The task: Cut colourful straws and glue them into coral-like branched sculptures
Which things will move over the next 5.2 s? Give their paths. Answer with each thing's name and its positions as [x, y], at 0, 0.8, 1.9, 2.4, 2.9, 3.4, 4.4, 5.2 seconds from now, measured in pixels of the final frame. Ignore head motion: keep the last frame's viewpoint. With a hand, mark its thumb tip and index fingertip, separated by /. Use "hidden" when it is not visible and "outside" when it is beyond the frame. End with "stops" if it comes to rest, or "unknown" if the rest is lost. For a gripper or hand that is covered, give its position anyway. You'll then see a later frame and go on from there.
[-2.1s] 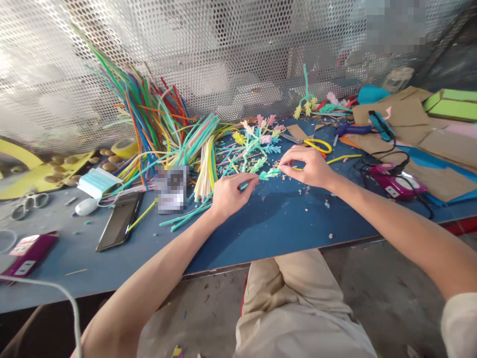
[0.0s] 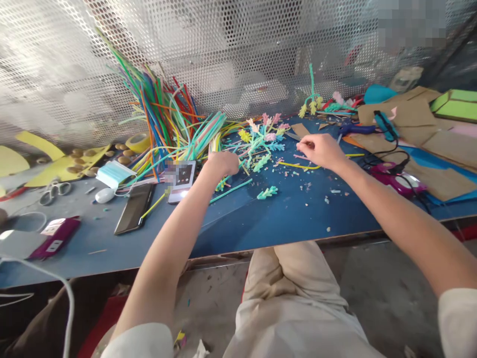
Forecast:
red and yellow handled scissors: hidden [315, 150] [283, 171] [286, 172] [309, 147] stops
thin wooden stick: hidden hidden [249, 155] [252, 154] [245, 161] [240, 164] stops
short teal straw piece: hidden hidden hidden hidden hidden hidden [260, 166] [272, 176]
left hand: [236, 172]/[235, 172] [257, 171]/[256, 170] [251, 159]/[252, 165] [253, 160]/[254, 167] [247, 160]/[248, 160] [229, 157]/[227, 157] [265, 165]/[264, 164] [269, 178]/[266, 175]
right hand: [299, 146]/[300, 151] [313, 152]/[318, 148] [271, 182]/[290, 173] [279, 175]/[293, 175] [302, 150]/[315, 153] [304, 149]/[310, 138] [272, 167]/[270, 166] [278, 178]/[274, 180]

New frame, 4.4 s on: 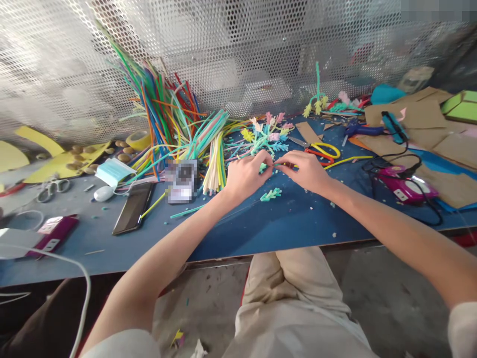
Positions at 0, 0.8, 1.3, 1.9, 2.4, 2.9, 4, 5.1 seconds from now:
blue hot glue gun: [361, 130] [361, 130] [361, 130] [361, 130] [361, 130] [353, 128] [301, 154] [300, 157]
short teal straw piece: [264, 167] [277, 177] [278, 179] hidden hidden hidden [264, 167] [269, 169]
left hand: [269, 166]/[268, 165] [273, 179]/[270, 177] [275, 183]/[274, 182] [271, 177]/[272, 176] [271, 176]/[269, 176] [270, 175]/[271, 172] [269, 171]/[260, 165] [271, 172]/[258, 167]
right hand: [277, 169]/[275, 167] [282, 180]/[279, 182] [281, 183]/[277, 184] [315, 133]/[315, 137] [368, 128]/[375, 128] [354, 134]/[365, 128] [297, 167]/[300, 174] [295, 167]/[308, 172]

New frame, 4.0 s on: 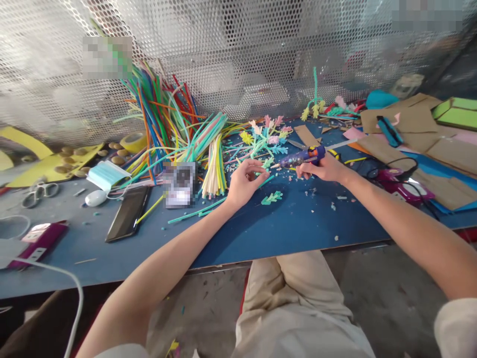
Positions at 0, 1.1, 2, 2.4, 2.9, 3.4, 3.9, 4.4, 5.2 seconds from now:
mint-green branched coral sprig: [272, 198] [272, 198] [272, 198] [272, 198] [271, 197] [271, 197] [274, 193] [276, 174] [276, 175]
blue hot glue gun: [304, 157] [302, 160] [337, 149] stops
short teal straw piece: [265, 170] [270, 173] [274, 175] [288, 177] [282, 194] hidden hidden hidden hidden
left hand: [270, 174]/[261, 168] [273, 175]/[260, 170] [274, 174]/[259, 168] [269, 189]/[265, 186] [263, 207]/[259, 205] [260, 203]/[260, 205] [259, 198]/[257, 200] [263, 180]/[264, 173] [262, 176]/[260, 181]
right hand: [298, 170]/[301, 177] [296, 170]/[309, 175] [275, 178]/[274, 181] [294, 178]/[293, 181] [287, 192]/[290, 197] [284, 192]/[288, 196] [288, 192]/[284, 186] [291, 174]/[292, 176] [290, 175]/[287, 174]

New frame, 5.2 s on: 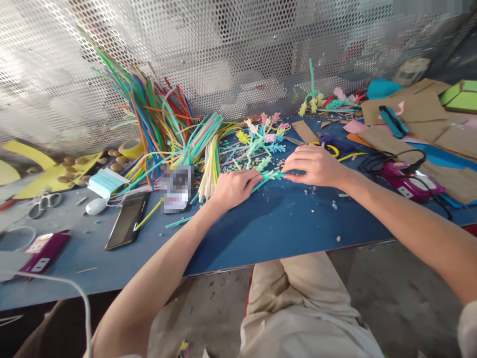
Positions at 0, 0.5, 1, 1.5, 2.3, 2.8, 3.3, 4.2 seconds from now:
mint-green branched coral sprig: [272, 176] [271, 175] [267, 168] [273, 171] [272, 172] [271, 172] [260, 158] [263, 158]
red and yellow handled scissors: [325, 150] [325, 150] [325, 150] [325, 150] [317, 151] [314, 151] [311, 146] [305, 160]
left hand: [259, 177]/[257, 182] [259, 177]/[256, 183] [256, 174]/[253, 181] [260, 176]/[258, 180] [259, 176]/[256, 181] [259, 175]/[257, 178] [248, 166]/[246, 169] [249, 167]/[246, 169]
right hand: [287, 174]/[284, 174] [288, 181]/[283, 175] [397, 72]/[381, 67] [287, 169]/[285, 165] [298, 154]/[301, 152] [320, 157]/[325, 155] [308, 154]/[313, 151] [297, 169]/[309, 164]

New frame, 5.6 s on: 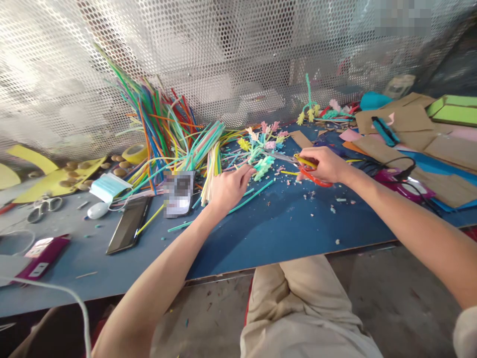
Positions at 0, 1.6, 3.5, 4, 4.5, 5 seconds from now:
mint-green branched coral sprig: [264, 164] [273, 172] [299, 145] [295, 149] [303, 138] [299, 143]
silver-edged phone: [179, 195] [179, 195] hidden hidden hidden [79, 210]
left hand: [250, 172]/[247, 174] [262, 180]/[260, 181] unknown
right hand: [294, 177]/[311, 169] [286, 169]/[286, 170] [307, 142]/[311, 147] [303, 144]/[307, 149] [315, 133]/[318, 139] [313, 138]/[314, 145]

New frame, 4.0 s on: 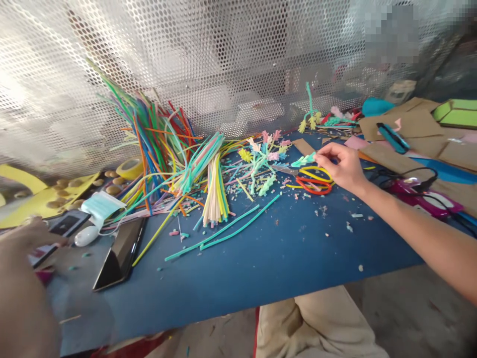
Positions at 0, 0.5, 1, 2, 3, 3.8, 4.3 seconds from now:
mint-green branched coral sprig: [304, 161] [314, 150] [311, 156] [280, 189] [281, 194] [281, 189] [281, 190]
right hand: [314, 157]/[318, 161] [328, 145]/[330, 151] [328, 151]/[328, 158] [294, 188]/[295, 188] [296, 182]/[292, 185] [301, 187]/[300, 188] [304, 182]/[304, 189]

